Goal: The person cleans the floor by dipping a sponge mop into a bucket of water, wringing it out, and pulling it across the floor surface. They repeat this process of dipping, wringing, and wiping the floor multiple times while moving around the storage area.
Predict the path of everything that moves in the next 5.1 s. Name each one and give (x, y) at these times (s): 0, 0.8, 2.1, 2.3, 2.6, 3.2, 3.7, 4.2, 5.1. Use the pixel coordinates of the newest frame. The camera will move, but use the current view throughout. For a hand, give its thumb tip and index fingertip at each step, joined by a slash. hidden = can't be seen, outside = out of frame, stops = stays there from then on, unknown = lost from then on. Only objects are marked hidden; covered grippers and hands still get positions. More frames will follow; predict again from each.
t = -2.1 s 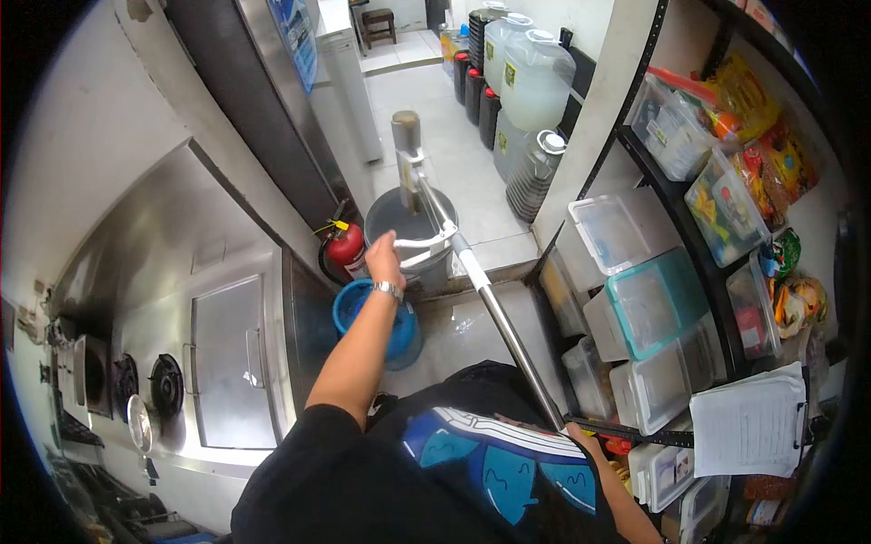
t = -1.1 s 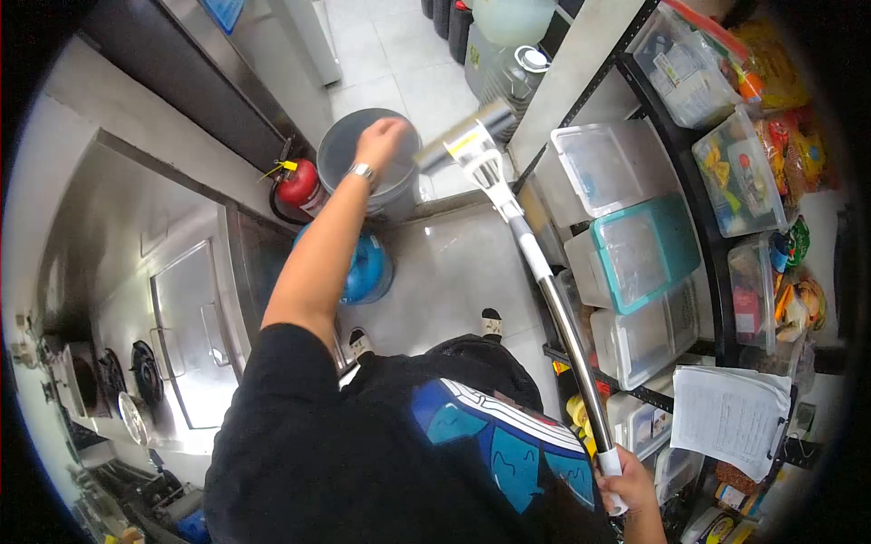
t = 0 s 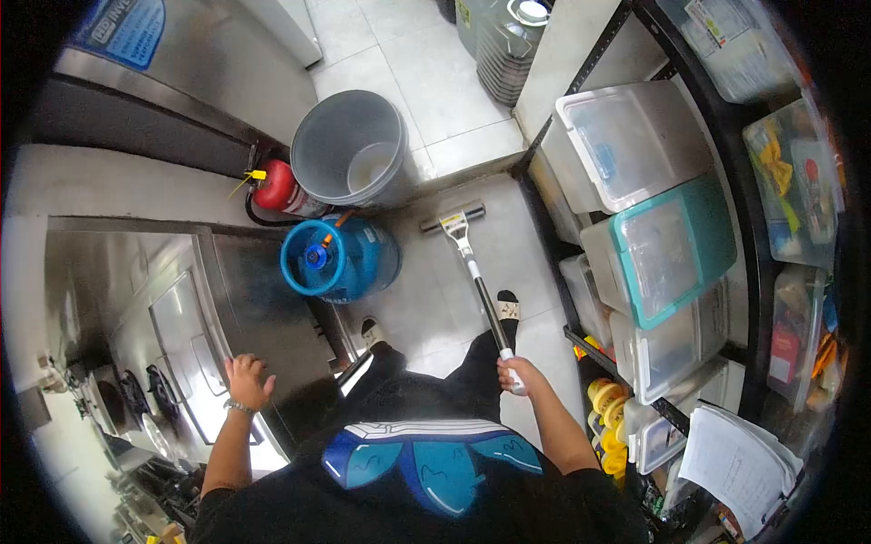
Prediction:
sponge mop with metal handle: (476, 276) (464, 268) (436, 277) (437, 277) (430, 278) (430, 269) (432, 283) (405, 269) (427, 268)
blue gas cylinder: (340, 258) (340, 258) (340, 258) (331, 258) (332, 259) (352, 289) (358, 294) stops
left hand: (271, 379)/(263, 367) (273, 373)/(264, 366) (323, 318)/(317, 303) (342, 283)/(331, 274) (344, 278)/(336, 274) (358, 330)/(352, 325) (350, 340)/(344, 331) (302, 366)/(299, 356) (274, 384)/(271, 379)
right hand: (500, 362)/(504, 364) (481, 357)/(489, 356) (459, 364)/(467, 361) (464, 363)/(468, 359) (465, 358)/(468, 358) (466, 349)/(470, 348) (475, 379)/(479, 368) (418, 362)/(421, 360) (459, 351)/(464, 348)

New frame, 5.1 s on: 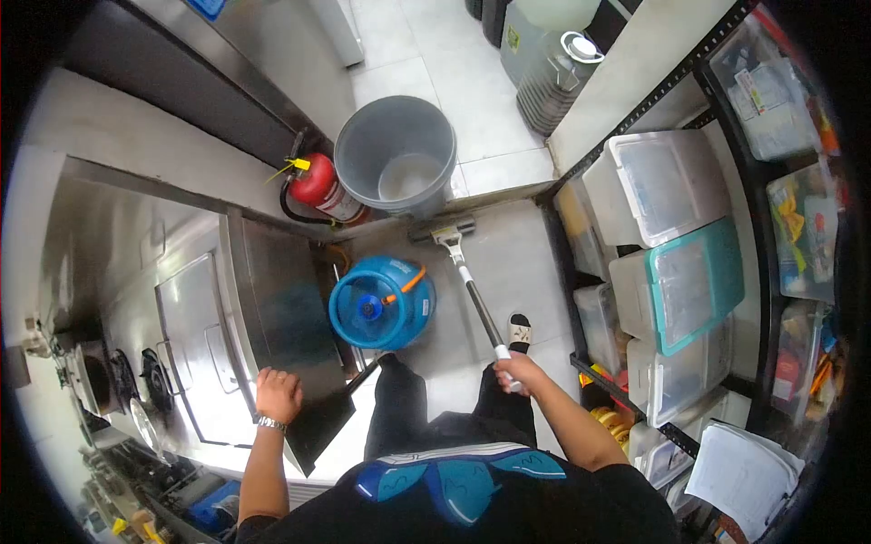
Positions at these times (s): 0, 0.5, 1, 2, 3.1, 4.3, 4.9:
sponge mop with metal handle: (470, 283) (518, 297) (522, 278) (531, 294) (502, 340) (492, 320) (476, 309)
left hand: (298, 387)/(295, 381) (297, 385)/(296, 382) (298, 386)/(296, 382) (331, 358)/(329, 353) (371, 230)/(376, 241) (341, 179)/(348, 204) (340, 128)/(347, 151)
right hand: (494, 367)/(498, 364) (539, 389)/(543, 385) (548, 365)/(549, 360) (566, 374)/(561, 377) (545, 515)/(562, 481) (544, 504)/(555, 470) (540, 515)/(546, 483)

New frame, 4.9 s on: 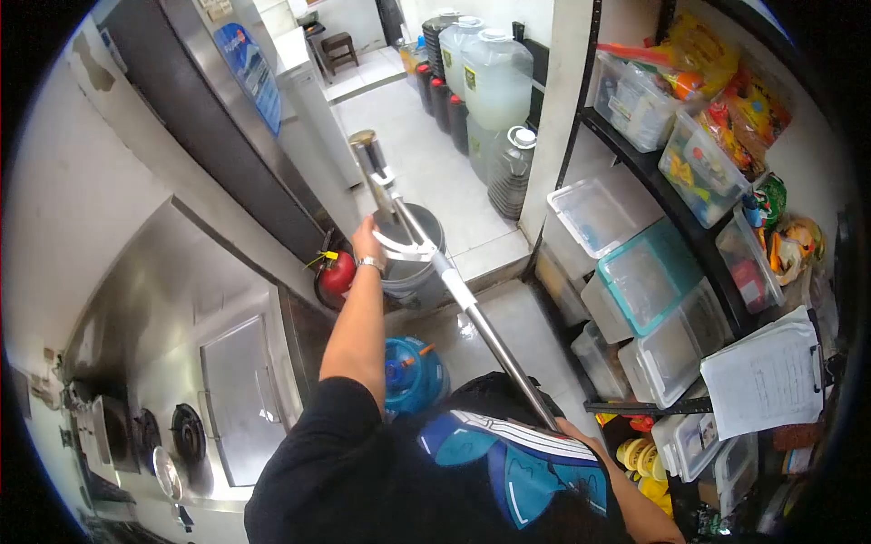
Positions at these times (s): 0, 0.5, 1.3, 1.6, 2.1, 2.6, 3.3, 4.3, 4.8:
sponge mop with metal handle: (461, 294) (459, 287) (460, 285) (457, 283) (455, 281) (461, 294) (468, 285) (474, 282) (494, 293)
left hand: (367, 214)/(372, 227) (392, 276)/(397, 287) (391, 273)/(395, 285) (386, 274)/(392, 283) (358, 238)/(362, 251) (376, 204)/(387, 216) (404, 274)/(410, 283) (396, 251)/(400, 266) (425, 209)/(421, 221)
right hand: (557, 452)/(553, 424) (550, 435)/(550, 410) (551, 437)/(553, 408) (553, 436)/(554, 407) (556, 432)/(552, 408) (563, 447)/(558, 424) (560, 436)/(559, 411) (560, 440)/(563, 403) (585, 441)/(581, 410)

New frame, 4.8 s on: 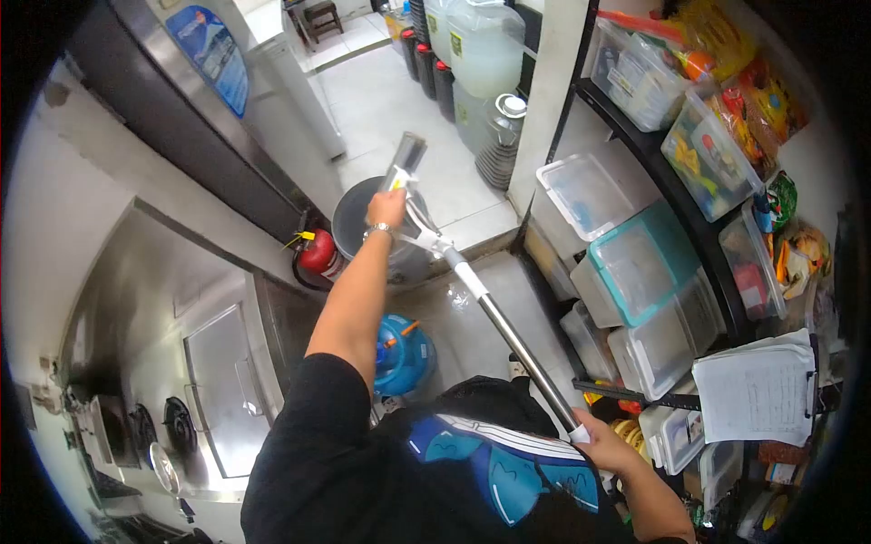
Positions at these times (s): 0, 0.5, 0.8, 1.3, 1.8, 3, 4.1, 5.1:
sponge mop with metal handle: (474, 284) (523, 304) (523, 310) (544, 313) (486, 319) (486, 310) (522, 303) (515, 306)
left hand: (400, 188)/(397, 200) (461, 203)/(456, 202) (366, 264)/(364, 263) (318, 310)/(315, 311) (430, 344)/(429, 346) (526, 363)/(526, 365) (563, 355)/(562, 356) (558, 356)/(555, 355)
right hand: (566, 447)/(563, 413) (613, 482)/(602, 453) (618, 454)/(596, 441) (624, 466)/(610, 448) (521, 378)/(521, 372) (521, 374)/(518, 367) (558, 368)/(557, 359) (558, 367)/(557, 350)

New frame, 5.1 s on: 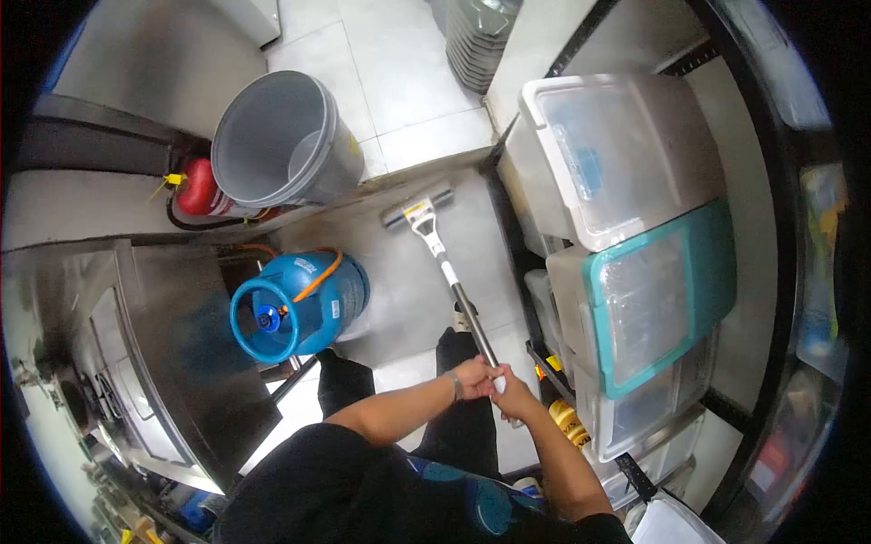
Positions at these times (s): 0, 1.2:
sponge mop with metal handle: (455, 283) (334, 298)
left hand: (501, 369)/(499, 361) (373, 365)/(371, 363)
right hand: (493, 395)/(499, 365) (342, 419)/(352, 421)

